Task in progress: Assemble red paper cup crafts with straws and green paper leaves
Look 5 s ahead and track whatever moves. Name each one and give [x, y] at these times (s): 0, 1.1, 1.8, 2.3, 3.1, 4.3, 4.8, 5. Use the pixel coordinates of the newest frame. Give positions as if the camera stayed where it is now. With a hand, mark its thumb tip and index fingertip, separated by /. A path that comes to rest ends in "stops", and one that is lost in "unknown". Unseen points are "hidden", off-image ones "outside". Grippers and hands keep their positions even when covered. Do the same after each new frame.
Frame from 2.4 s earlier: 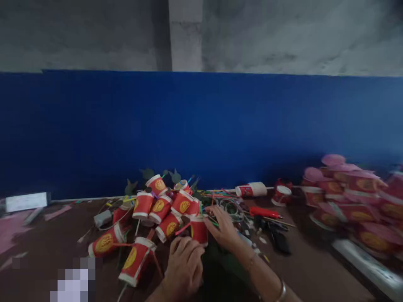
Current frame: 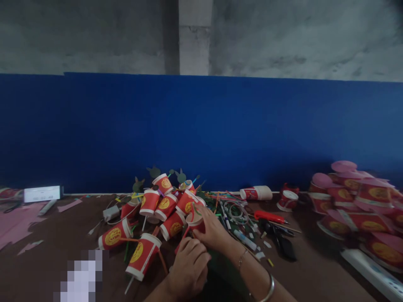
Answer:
red paper cup with red and green straws: [196, 222] [195, 224] [200, 229] [198, 227] [203, 227] [203, 231] stops
thin white tape roll: [235, 211] [235, 211] [235, 211] [227, 209] [221, 212] [219, 212] [218, 215] [232, 208]
left hand: [205, 260]/[211, 261] [215, 274]/[219, 273] [224, 258]/[232, 255] [217, 246]/[222, 224] [212, 227]/[216, 222] [213, 221]/[213, 225] [212, 224]/[212, 230] [199, 213]/[200, 215]
right hand: [197, 230]/[193, 206] [193, 228]/[193, 205] [245, 222]/[239, 220] [230, 213]/[230, 215] [223, 223]/[221, 226] [219, 223]/[219, 234] [218, 224]/[224, 240] [234, 205]/[232, 215]

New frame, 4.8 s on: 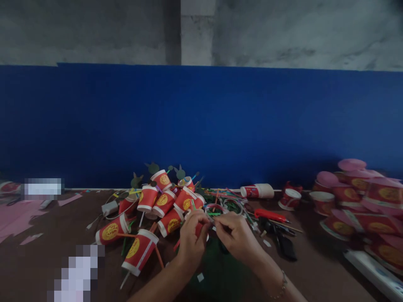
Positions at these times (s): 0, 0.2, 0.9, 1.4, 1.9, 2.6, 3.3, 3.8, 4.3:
red paper cup with red and green straws: [200, 229] [200, 230] [200, 230] [198, 230] [200, 235] [201, 242] [196, 269] [200, 253] [205, 248]
thin white tape roll: [215, 213] [231, 206] [238, 214] stops
left hand: [209, 222]/[209, 228] [195, 211]/[197, 212] [200, 210]/[200, 215] [187, 207]/[189, 204] [194, 216]/[199, 212] [198, 213]/[201, 215] [200, 223]/[197, 230] [201, 220]/[197, 220] [204, 218]/[199, 219]
right hand: [215, 222]/[221, 239] [233, 203]/[230, 213] [203, 213]/[205, 216] [200, 214]/[200, 213] [199, 213]/[201, 216] [202, 213]/[201, 217] [201, 226]/[201, 220] [200, 214]/[199, 215] [204, 214]/[203, 218]

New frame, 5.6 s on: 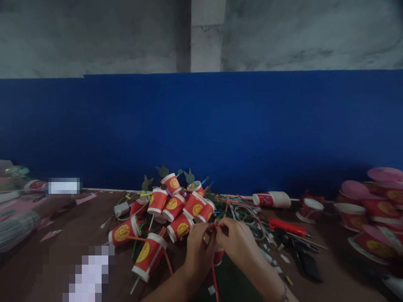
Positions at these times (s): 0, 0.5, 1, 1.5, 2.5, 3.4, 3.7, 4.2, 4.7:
red paper cup with red and green straws: [217, 252] [217, 252] [210, 240] [206, 233] [208, 238] [209, 244] [210, 246] [209, 249] [206, 242]
small blue and white glue tube: [263, 253] [263, 253] [263, 253] [263, 253] hidden [220, 222] [220, 225] [221, 220] [226, 232]
left hand: [212, 231]/[215, 228] [212, 231]/[214, 227] [202, 215]/[201, 215] [198, 211]/[195, 210] [200, 212]/[199, 212] [208, 221]/[208, 221] [208, 222]/[209, 222] [209, 221]/[208, 223] [202, 215]/[201, 216]
right hand: [220, 227]/[218, 235] [220, 226]/[218, 233] [231, 219]/[230, 226] [230, 262]/[222, 265] [251, 241]/[244, 235] [220, 221]/[212, 216] [218, 223]/[213, 218] [218, 220]/[219, 221] [236, 234]/[227, 226]

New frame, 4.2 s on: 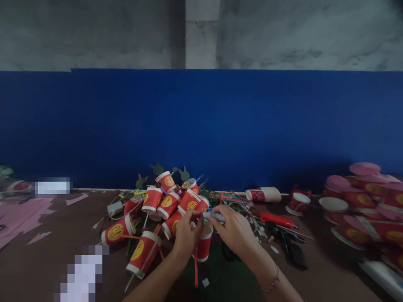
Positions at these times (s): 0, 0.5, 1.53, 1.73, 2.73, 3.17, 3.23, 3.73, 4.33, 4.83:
red paper cup with red and green straws: [203, 243] [200, 237] [200, 236] [200, 236] [210, 251] [209, 254] [209, 254] [209, 257] [209, 262] [213, 267]
small blue and white glue tube: [214, 216] [219, 226] [226, 233] [226, 233] hidden hidden hidden hidden hidden hidden
round dark green paper leaf: hidden hidden hidden hidden [210, 210] [209, 213] [209, 213] [209, 215] [206, 217] [206, 218]
left hand: [204, 216]/[202, 218] [196, 211]/[195, 212] [196, 211]/[194, 211] [196, 210]/[195, 211] [207, 221]/[204, 216] [208, 225]/[208, 217] [208, 226]/[208, 218] [210, 227]/[209, 219] [211, 225]/[211, 220] [213, 224]/[212, 221]
right hand: [212, 215]/[212, 217] [230, 228]/[221, 221] [221, 262]/[214, 259] [218, 269]/[211, 263] [218, 207]/[210, 205] [215, 210]/[206, 208] [215, 210]/[206, 208] [215, 210]/[206, 209] [214, 213]/[204, 210] [214, 213]/[204, 211]

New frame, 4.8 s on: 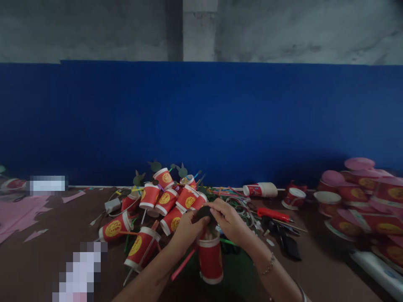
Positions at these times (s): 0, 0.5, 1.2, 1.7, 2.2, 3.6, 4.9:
red paper cup with red and green straws: [210, 260] [210, 248] [211, 253] [208, 257] [209, 255] [211, 245] [210, 243]
round dark green paper leaf: [203, 213] [201, 209] [201, 212] [202, 212] [202, 213] [220, 224] [223, 220]
left hand: [211, 219]/[209, 216] [205, 211]/[205, 212] [209, 216]/[207, 216] [207, 215]/[205, 217] [208, 219]/[207, 217] [213, 256]/[210, 227] [214, 252]/[207, 224]
right hand: [211, 209]/[201, 206] [210, 222]/[202, 207] [212, 225]/[203, 216] [211, 227]/[204, 220] [212, 227]/[202, 214] [210, 234]/[208, 224] [218, 224]/[214, 231]

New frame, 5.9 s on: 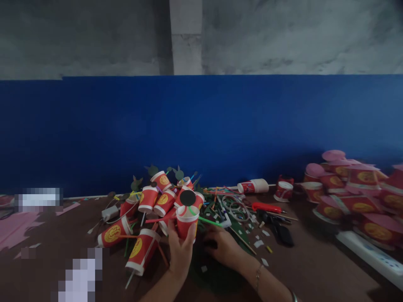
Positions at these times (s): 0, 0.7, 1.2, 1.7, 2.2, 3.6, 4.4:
red paper cup with red and green straws: [187, 225] [194, 231] [199, 232] [200, 232] [173, 236] [184, 234] hidden
round dark green paper leaf: [188, 198] [192, 202] [194, 206] [197, 205] [157, 228] [171, 213] hidden
left hand: [189, 223]/[179, 215] [195, 227]/[183, 222] [196, 231]/[189, 249] [205, 247]/[207, 268] [203, 237]/[201, 253] [212, 253]/[211, 268] unknown
right hand: [207, 248]/[201, 244] [203, 250]/[196, 242] [205, 248]/[197, 244] [203, 245]/[200, 240] [200, 259]/[199, 254] [196, 244]/[198, 250] [207, 244]/[205, 245]

